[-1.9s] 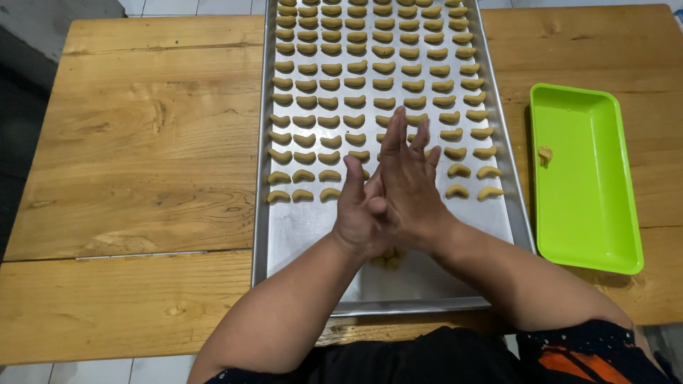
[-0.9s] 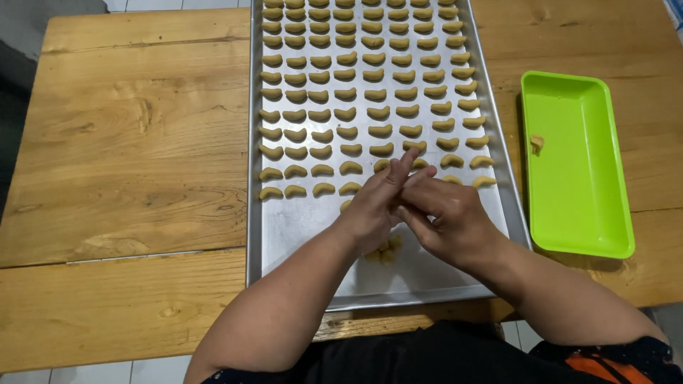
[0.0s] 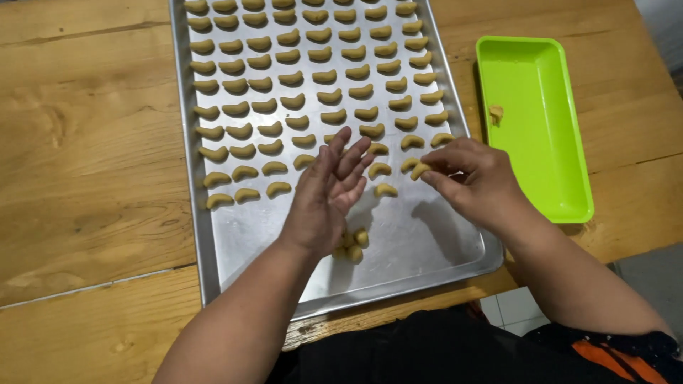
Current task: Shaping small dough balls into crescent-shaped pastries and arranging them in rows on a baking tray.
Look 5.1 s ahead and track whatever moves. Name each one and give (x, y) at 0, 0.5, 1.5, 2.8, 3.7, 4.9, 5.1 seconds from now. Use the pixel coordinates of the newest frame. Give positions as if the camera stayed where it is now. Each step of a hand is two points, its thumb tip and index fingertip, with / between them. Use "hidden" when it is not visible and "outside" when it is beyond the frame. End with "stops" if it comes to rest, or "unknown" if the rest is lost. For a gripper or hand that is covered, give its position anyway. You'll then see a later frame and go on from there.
small yellow dough piece: (419, 170) (414, 186) stops
left hand: (321, 145)/(347, 130) (326, 144)/(344, 130) (324, 141)/(339, 129) (252, 148)/(335, 122) (256, 150)/(365, 108) (242, 148)/(338, 108) (252, 146)/(349, 118)
right hand: (425, 175)/(426, 156) (419, 189)/(415, 177) (392, 221)/(381, 213) (315, 147)/(321, 91) (326, 202)/(343, 88) (331, 195)/(348, 97) (283, 231)/(327, 118)

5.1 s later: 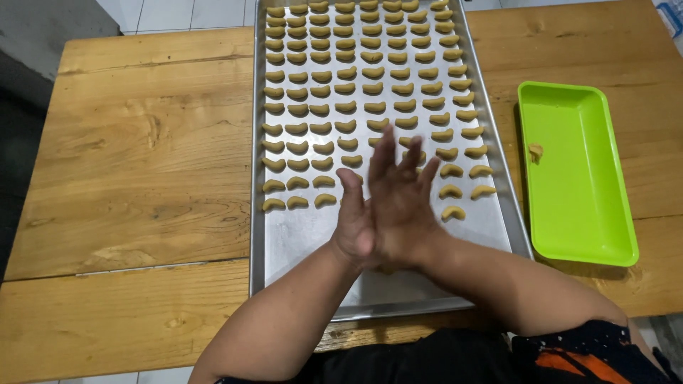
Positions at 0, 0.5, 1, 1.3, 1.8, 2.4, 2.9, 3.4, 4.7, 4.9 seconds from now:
left hand: (323, 158)/(407, 142) (327, 158)/(415, 138) (318, 245)/(352, 157) (326, 167)/(413, 126) (331, 169)/(403, 146) (313, 186)/(398, 131) (324, 178)/(390, 141) (324, 178)/(403, 138) (330, 180)/(407, 124) (326, 184)/(389, 147)
right hand: (332, 237)/(382, 143) (342, 263)/(362, 157) (348, 272)/(354, 166) (368, 182)/(398, 122) (351, 258)/(383, 147) (354, 217)/(382, 139) (384, 222)/(401, 128) (390, 207)/(409, 117) (385, 218)/(399, 117) (361, 217)/(395, 124)

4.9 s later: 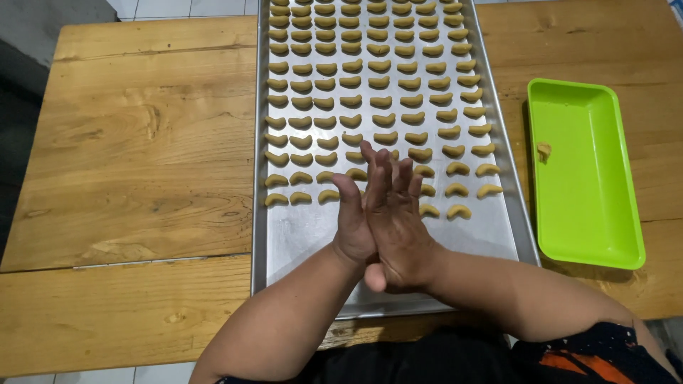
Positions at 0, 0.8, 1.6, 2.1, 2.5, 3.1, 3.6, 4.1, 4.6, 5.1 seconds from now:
small yellow dough piece: hidden (384, 208) (398, 216) (431, 231) (440, 226) (501, 210) (491, 209) stops
small yellow dough piece: hidden hidden hidden hidden hidden hidden hidden hidden (410, 261) (391, 216)
left hand: (334, 180)/(399, 144) (319, 159)/(408, 123) (373, 172)/(388, 136) (427, 197)/(414, 167) (428, 198)/(417, 165) (434, 196)/(431, 167) (422, 188)/(421, 163) (392, 163)/(394, 146) (387, 152)/(396, 140) (342, 157)/(413, 150)
right hand: (369, 215)/(406, 120) (414, 213)/(406, 113) (408, 222)/(397, 204) (426, 231)/(419, 221) (446, 228)/(441, 217) (510, 216)/(506, 203) (500, 213)/(495, 206) (445, 256)/(442, 239) (405, 276)/(405, 258) (378, 197)/(370, 135)

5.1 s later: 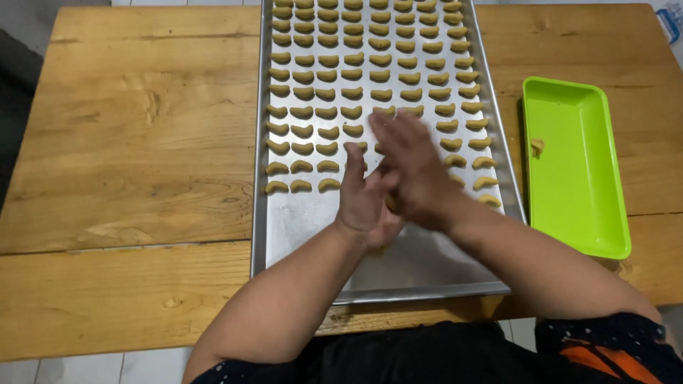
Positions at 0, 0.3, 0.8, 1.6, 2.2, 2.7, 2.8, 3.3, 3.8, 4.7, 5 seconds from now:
small yellow dough piece: (392, 203) hidden hidden hidden (407, 210) (409, 202) (411, 201) hidden hidden hidden hidden
left hand: (344, 144)/(413, 140) (339, 148)/(424, 125) (363, 270)/(394, 131) (396, 153)/(420, 160) (419, 164)/(434, 165) (373, 152)/(430, 149) (359, 153)/(426, 145) (336, 140)/(424, 117) (329, 215)/(397, 134) (343, 236)/(388, 123) (343, 221)/(402, 131)
right hand: (380, 181)/(373, 122) (385, 195)/(401, 98) (369, 236)/(396, 130) (398, 210)/(385, 202) (556, 135)/(547, 132) (519, 119)/(533, 110) (450, 156)/(462, 121) (350, 182)/(392, 104) (347, 187)/(383, 122) (355, 245)/(378, 134) (369, 225)/(398, 115)

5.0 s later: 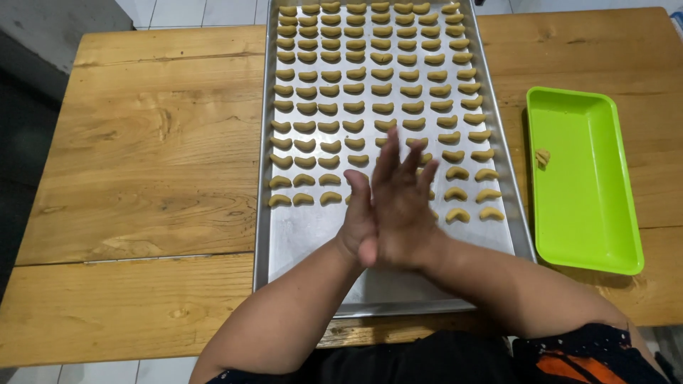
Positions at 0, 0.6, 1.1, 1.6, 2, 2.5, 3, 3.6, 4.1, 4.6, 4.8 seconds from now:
left hand: (341, 240)/(399, 150) (310, 167)/(402, 131) (319, 173)/(415, 155) (320, 159)/(393, 122) (324, 178)/(377, 141) (350, 245)/(393, 147) (328, 173)/(389, 149) (325, 174)/(413, 144) (333, 176)/(394, 134) (309, 161)/(374, 135) (314, 169)/(369, 140)
right hand: (369, 242)/(397, 134) (355, 209)/(386, 137) (388, 201)/(418, 114) (347, 206)/(383, 132) (361, 187)/(402, 128) (384, 215)/(417, 117) (356, 202)/(403, 124) (394, 200)/(419, 111) (360, 192)/(406, 123) (387, 196)/(392, 133) (375, 213)/(377, 191)

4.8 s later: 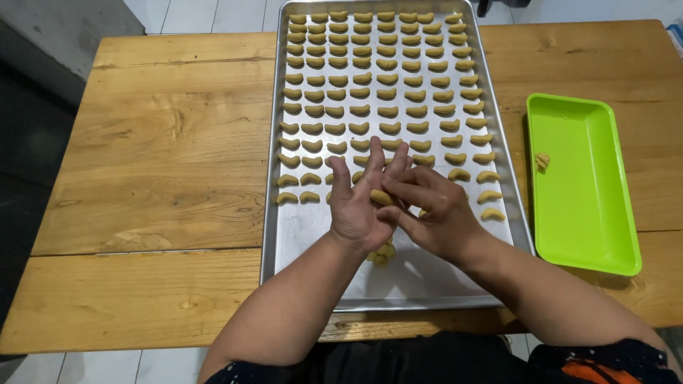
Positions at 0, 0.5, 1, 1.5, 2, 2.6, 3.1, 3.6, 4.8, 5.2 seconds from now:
small yellow dough piece: (381, 198) (355, 203) (334, 206) (325, 213) stops
small yellow dough piece: hidden hidden hidden hidden (379, 244) (367, 214) hidden hidden hidden hidden
left hand: (323, 164)/(374, 140) (373, 180)/(365, 137) (269, 149)/(285, 135) (290, 151)/(310, 143) (298, 155)/(317, 147) (356, 158)/(398, 164) (303, 175)/(368, 147) (327, 173)/(403, 145) (321, 182)/(397, 147) (324, 177)/(405, 131)
right hand: (380, 207)/(383, 186) (371, 208)/(375, 217) (337, 207)/(341, 199) (336, 216)/(336, 210) (377, 254)/(366, 241) (365, 219)/(361, 208) (349, 224)/(352, 172) (384, 204)/(401, 116) (382, 211)/(412, 117) (385, 208)/(411, 118)

